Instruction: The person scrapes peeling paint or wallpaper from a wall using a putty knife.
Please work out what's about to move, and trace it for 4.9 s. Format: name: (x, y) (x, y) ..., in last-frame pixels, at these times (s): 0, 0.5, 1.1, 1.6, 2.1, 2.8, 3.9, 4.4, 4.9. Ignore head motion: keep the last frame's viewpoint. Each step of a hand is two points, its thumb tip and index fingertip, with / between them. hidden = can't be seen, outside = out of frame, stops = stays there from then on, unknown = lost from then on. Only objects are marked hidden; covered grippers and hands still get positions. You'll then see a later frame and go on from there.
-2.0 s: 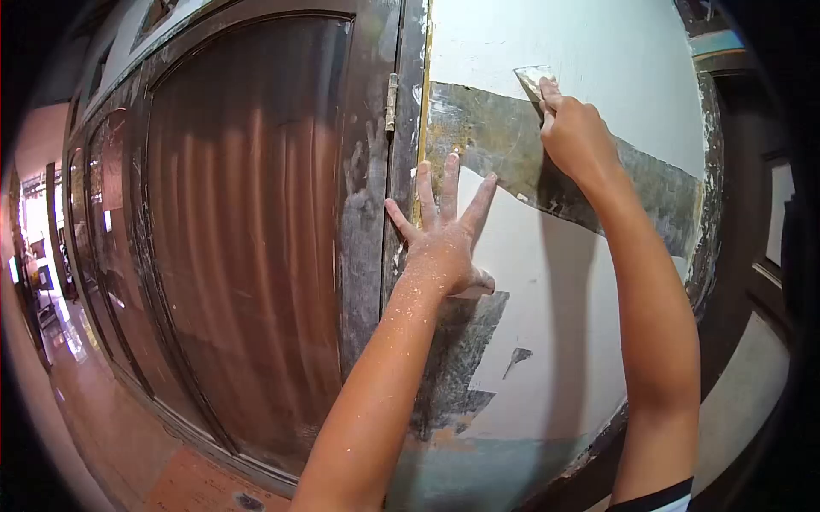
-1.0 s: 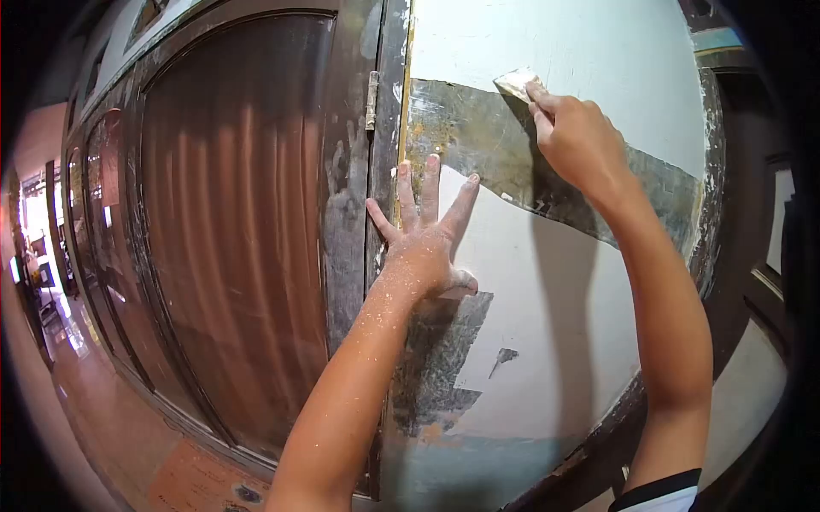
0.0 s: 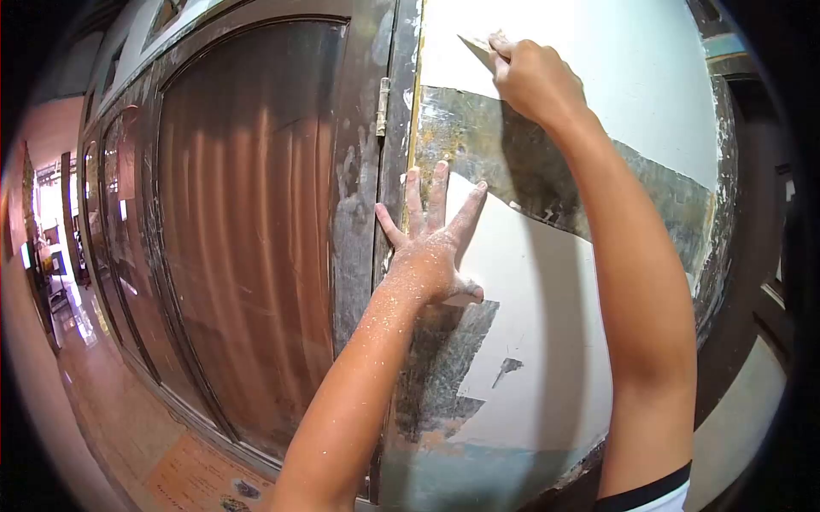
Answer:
metal putty knife: (486, 47) (668, 132) (658, 119) (646, 55) (690, 155) (673, 80) (694, 86) (709, 136) (705, 102)
left hand: (469, 309)/(477, 190) (480, 316)/(472, 186) (481, 310)/(465, 187) (611, 179)/(592, 104) (623, 178)/(615, 116) unknown
right hand: (503, 62)/(507, 64) (678, 156)/(672, 138) (661, 145)/(654, 135) (652, 77)/(650, 67) (700, 179)/(692, 173) (679, 98)/(675, 87) (698, 99)/(695, 86) (714, 147)/(710, 133) (708, 111)/(703, 97)

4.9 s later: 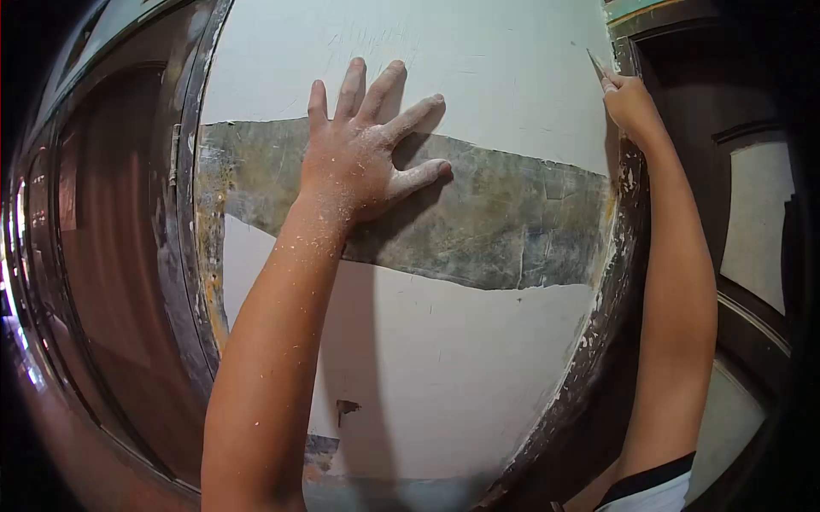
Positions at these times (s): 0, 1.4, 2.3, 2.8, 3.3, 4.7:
metal putty knife: (601, 70) (499, 238) (235, 401) (238, 364) (233, 355) (220, 329)
left hand: (445, 170)/(433, 98) (336, 253)/(328, 181) (242, 413)/(218, 382) (246, 383)/(223, 352) (245, 378)/(231, 345) (231, 354)/(223, 323)
right hand: (604, 80)/(600, 66) (507, 278)/(502, 247) (333, 328)/(323, 286) (388, 263)/(375, 209) (370, 288)/(359, 238) (372, 291)/(367, 247)

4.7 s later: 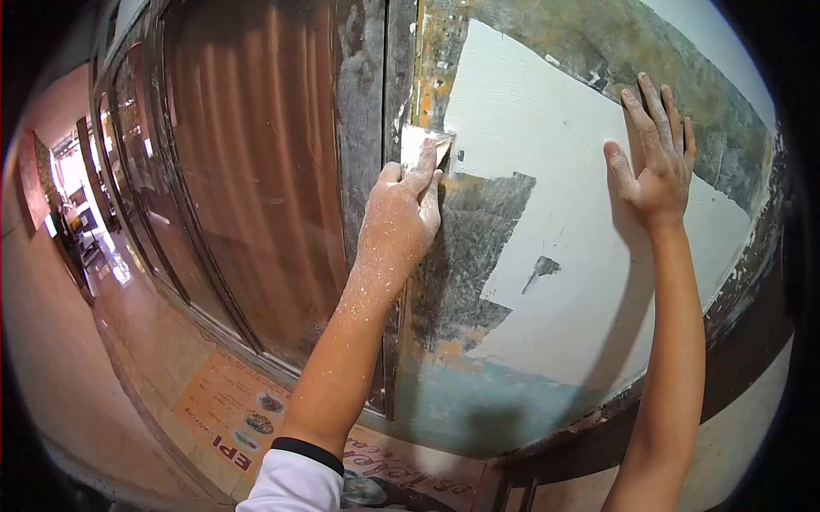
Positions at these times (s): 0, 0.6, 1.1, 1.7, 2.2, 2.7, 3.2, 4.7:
metal putty knife: (423, 151) (417, 144) (422, 119) (434, 74) (445, 30) (422, 159) (444, 61) (430, 169)
left hand: (431, 183)/(428, 145) (429, 171)/(424, 135) (434, 146)/(427, 111) (446, 103)/(440, 73) (457, 57)/(449, 29) (434, 189)/(430, 153) (451, 99)/(447, 61) (441, 197)/(439, 163)

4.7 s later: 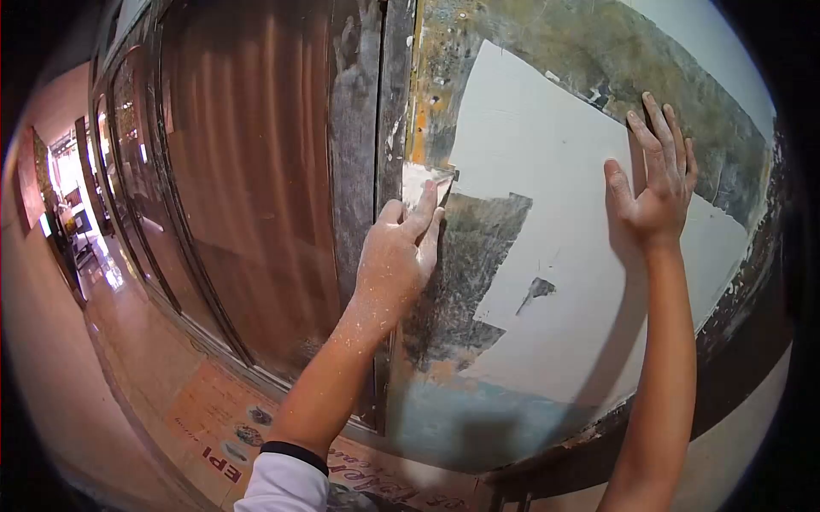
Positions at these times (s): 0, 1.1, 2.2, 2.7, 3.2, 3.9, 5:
metal putty knife: (424, 188) (441, 121) (426, 159) (429, 189) (449, 110) (451, 101) (440, 168)
left hand: (434, 218)/(433, 183) (453, 153)/(450, 119) (436, 190)/(430, 156) (440, 219)/(439, 182) (464, 141)/(454, 108) (463, 132)/(457, 97) (451, 199)/(448, 162)

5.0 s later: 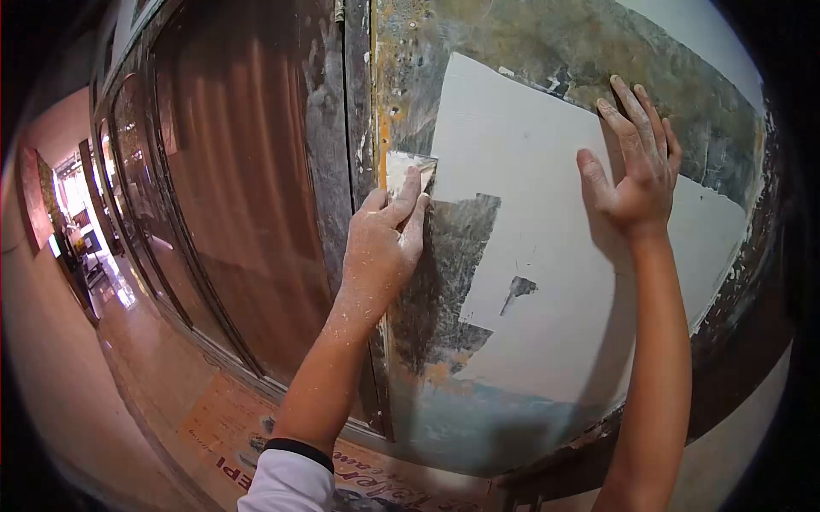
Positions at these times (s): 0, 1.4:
metal putty knife: (407, 175) (413, 107)
left hand: (420, 204)/(414, 169) (431, 135)/(420, 105)

